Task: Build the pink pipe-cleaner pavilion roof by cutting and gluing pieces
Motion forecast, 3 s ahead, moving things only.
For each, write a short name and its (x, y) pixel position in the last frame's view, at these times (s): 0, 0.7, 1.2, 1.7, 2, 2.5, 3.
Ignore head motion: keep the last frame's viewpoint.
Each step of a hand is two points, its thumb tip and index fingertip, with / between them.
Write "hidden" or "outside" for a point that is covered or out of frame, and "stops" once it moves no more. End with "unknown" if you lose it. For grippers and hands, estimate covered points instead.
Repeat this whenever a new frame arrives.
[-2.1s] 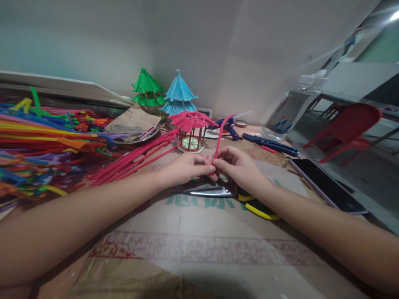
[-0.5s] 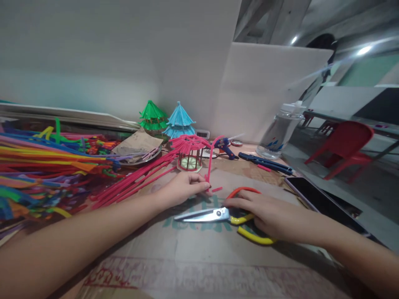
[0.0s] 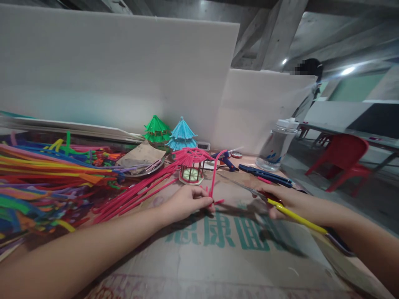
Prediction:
scissors with red and yellow handles: (265, 199) (260, 209) stops
right hand: (263, 214)/(249, 197) (259, 226)/(250, 213) (257, 226)/(252, 216) (262, 227)/(252, 217) (258, 223)/(252, 218) (262, 229)/(254, 218) (256, 219)/(252, 218)

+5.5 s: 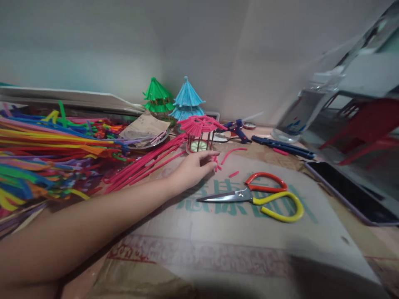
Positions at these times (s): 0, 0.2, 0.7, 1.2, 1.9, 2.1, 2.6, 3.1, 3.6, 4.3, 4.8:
long pink pipe cleaner: (231, 151) (231, 151) (235, 148) (240, 145) stops
left hand: (217, 163)/(220, 154) (219, 164)/(220, 164) (220, 161)/(219, 167) (224, 169)/(224, 176) (226, 171)/(226, 180) (225, 170)/(226, 181) (225, 169)/(225, 179) (225, 172)/(225, 178) stops

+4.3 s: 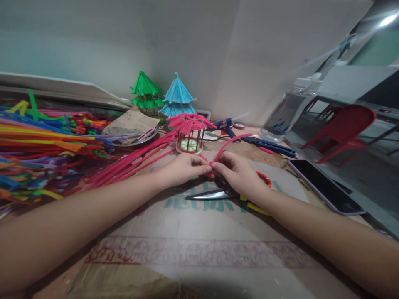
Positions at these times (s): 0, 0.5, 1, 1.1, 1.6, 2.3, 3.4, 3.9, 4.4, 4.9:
scissors with red and yellow handles: (237, 195) (237, 195) (237, 195) (237, 195) (237, 195) (237, 195) hidden (267, 170) (262, 179) (263, 180)
long pink pipe cleaner: (227, 142) (226, 142) (225, 143) (224, 141) (221, 140) (221, 141) (219, 138) (221, 139) (224, 141) (225, 142)

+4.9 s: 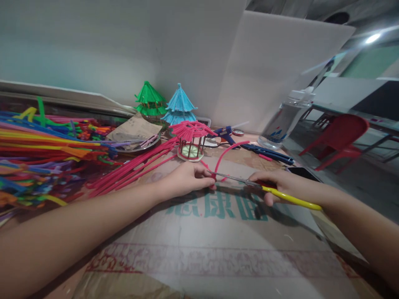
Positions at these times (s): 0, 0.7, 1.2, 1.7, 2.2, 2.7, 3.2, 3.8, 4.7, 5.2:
scissors with red and yellow handles: (262, 188) (263, 188) (263, 188) (263, 188) (262, 189) (259, 191) (238, 203) stops
long pink pipe cleaner: (226, 150) (227, 151) (226, 151) (226, 149) (223, 151) (219, 165) (219, 165) (215, 163) (223, 156) (221, 161)
left hand: (217, 182)/(215, 187) (217, 183)/(215, 188) (217, 183)/(215, 189) (217, 182)/(215, 188) (216, 183)/(214, 188) (208, 169)/(208, 173) (208, 164)/(208, 169) (209, 162)/(210, 164) (217, 176)/(217, 183) (215, 180)/(216, 186)
right hand: (258, 201)/(252, 192) (263, 202)/(254, 194) (263, 203)/(254, 194) (261, 200)/(252, 193) (260, 198)/(252, 195) (257, 208)/(247, 191) (241, 190)/(234, 187) (226, 165)/(227, 166) (214, 170)/(214, 172) (214, 167)/(219, 172)

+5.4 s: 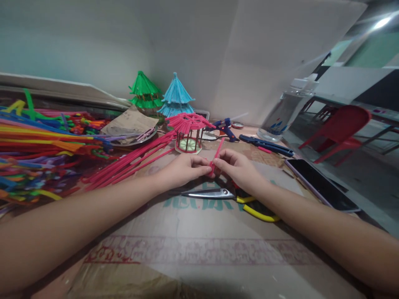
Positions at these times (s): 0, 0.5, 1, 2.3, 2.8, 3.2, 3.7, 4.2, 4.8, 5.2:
left hand: (213, 170)/(214, 176) (215, 171)/(214, 178) (215, 177)/(214, 183) (216, 179)/(213, 186) (215, 178)/(213, 186) (215, 173)/(213, 181) stops
right hand: (211, 160)/(215, 164) (209, 162)/(214, 165) (213, 161)/(215, 161) (220, 152)/(218, 152) (225, 146)/(219, 149) (210, 164)/(215, 164) (209, 162)/(215, 165) (210, 161)/(215, 164) (209, 162)/(214, 164) (208, 165)/(212, 165)

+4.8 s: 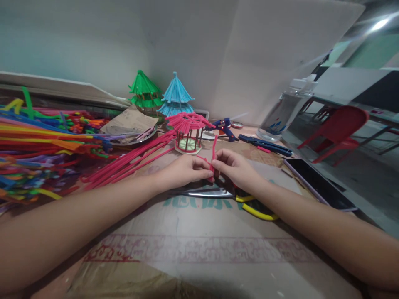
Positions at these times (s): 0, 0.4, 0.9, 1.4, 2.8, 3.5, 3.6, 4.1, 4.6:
left hand: (215, 174)/(214, 180) (214, 174)/(214, 179) (214, 174)/(214, 178) (214, 171)/(214, 176) (215, 172)/(213, 175) (215, 169)/(211, 174) (214, 169)/(210, 172) (216, 172)/(207, 178) (215, 171)/(207, 177)
right hand: (209, 162)/(213, 164) (208, 164)/(212, 164) (209, 164)/(214, 165) (209, 162)/(214, 163) (209, 162)/(213, 164) (216, 155)/(219, 158) (213, 161)/(221, 161) (207, 179)/(215, 169) (206, 177)/(215, 167)

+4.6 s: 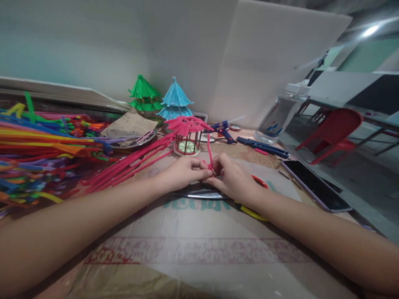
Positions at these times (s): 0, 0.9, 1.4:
left hand: (214, 174)/(206, 179) (211, 169)/(206, 173) (211, 169)/(209, 171)
right hand: (205, 179)/(214, 170) (204, 181)/(212, 170) (236, 187)/(231, 184)

